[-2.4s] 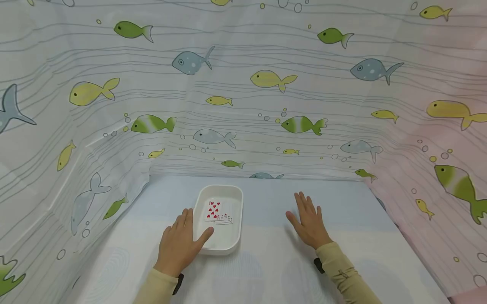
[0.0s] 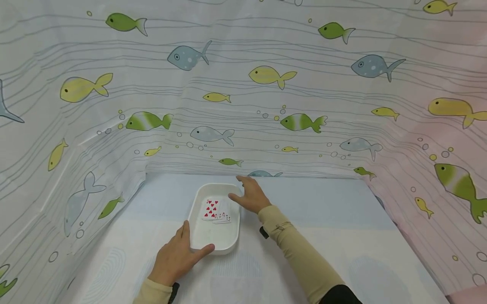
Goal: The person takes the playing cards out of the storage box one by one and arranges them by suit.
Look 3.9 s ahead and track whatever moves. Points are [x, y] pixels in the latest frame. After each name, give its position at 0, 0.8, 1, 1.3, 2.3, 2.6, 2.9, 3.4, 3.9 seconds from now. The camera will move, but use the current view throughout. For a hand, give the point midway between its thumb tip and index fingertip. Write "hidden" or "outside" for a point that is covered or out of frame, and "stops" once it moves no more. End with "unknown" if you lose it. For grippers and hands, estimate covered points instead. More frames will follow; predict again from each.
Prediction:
red hearts playing card: [211, 209] [211, 209] [211, 209] [212, 208] [211, 207] [211, 209] [209, 208] [214, 205] [228, 199]
right hand: [228, 186] [208, 196] [205, 202] [205, 205] [204, 207] [204, 207] [204, 206] [209, 203] [222, 199]

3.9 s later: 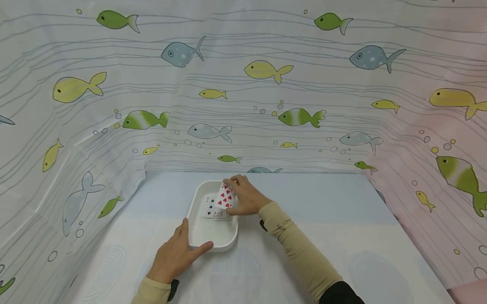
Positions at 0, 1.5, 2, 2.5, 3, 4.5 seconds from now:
red hearts playing card: [225, 197] [258, 220] [257, 219] [259, 215] stops
right hand: [220, 196] [252, 219] [252, 220] [248, 206] [234, 195] [206, 195]

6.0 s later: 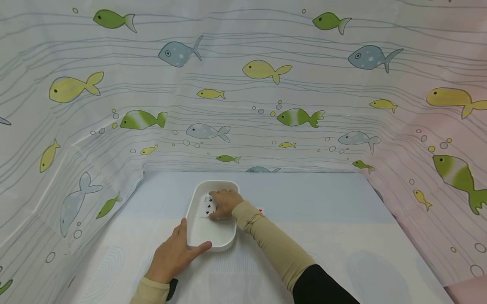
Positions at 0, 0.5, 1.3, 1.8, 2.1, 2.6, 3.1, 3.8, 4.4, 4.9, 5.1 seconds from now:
three of spades playing card: [209, 206] [209, 203] [215, 201] [230, 195] [245, 198] [264, 204] [275, 214] [275, 218] stops
right hand: [205, 206] [205, 203] [211, 199] [227, 195] [241, 198] [261, 205] [271, 215] [272, 219] [272, 219] [259, 202] [252, 195]

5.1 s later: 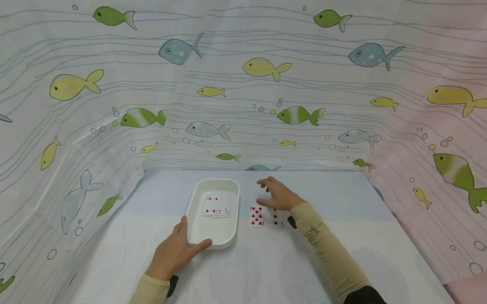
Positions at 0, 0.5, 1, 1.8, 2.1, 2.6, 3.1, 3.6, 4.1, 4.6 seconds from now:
right hand: [252, 193] [228, 192] [211, 192] [205, 204] [205, 206] [206, 206] [205, 207] [205, 206] [204, 206] [209, 204]

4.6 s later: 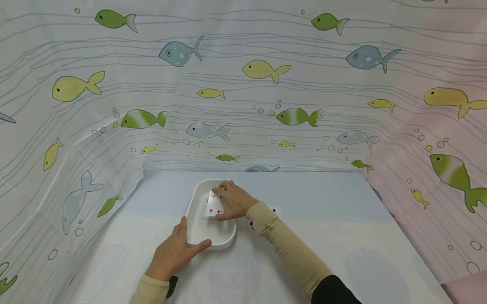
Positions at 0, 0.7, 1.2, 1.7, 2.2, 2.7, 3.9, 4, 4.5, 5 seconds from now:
four of diamonds playing card: [215, 204] [249, 199] [274, 204] [291, 211] [294, 217] stops
right hand: [209, 204] [243, 199] [268, 205] [285, 213] [288, 218] [289, 218] [258, 199] [255, 197] [239, 190] [223, 184]

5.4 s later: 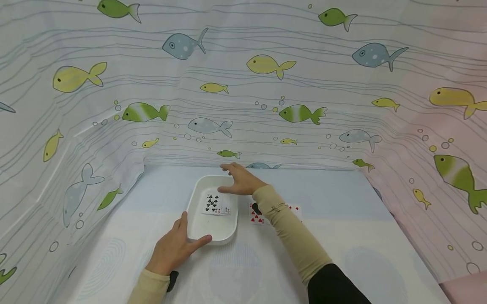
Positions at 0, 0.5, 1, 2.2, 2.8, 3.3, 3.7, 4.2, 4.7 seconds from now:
black clubs playing card: [212, 203] [212, 203] [212, 203] [212, 202] [211, 200] [213, 197] [221, 193] [236, 197] [256, 195]
right hand: [214, 178] [205, 187] [203, 197] [203, 203] [203, 200] [206, 195] [214, 192] [229, 195] [248, 194]

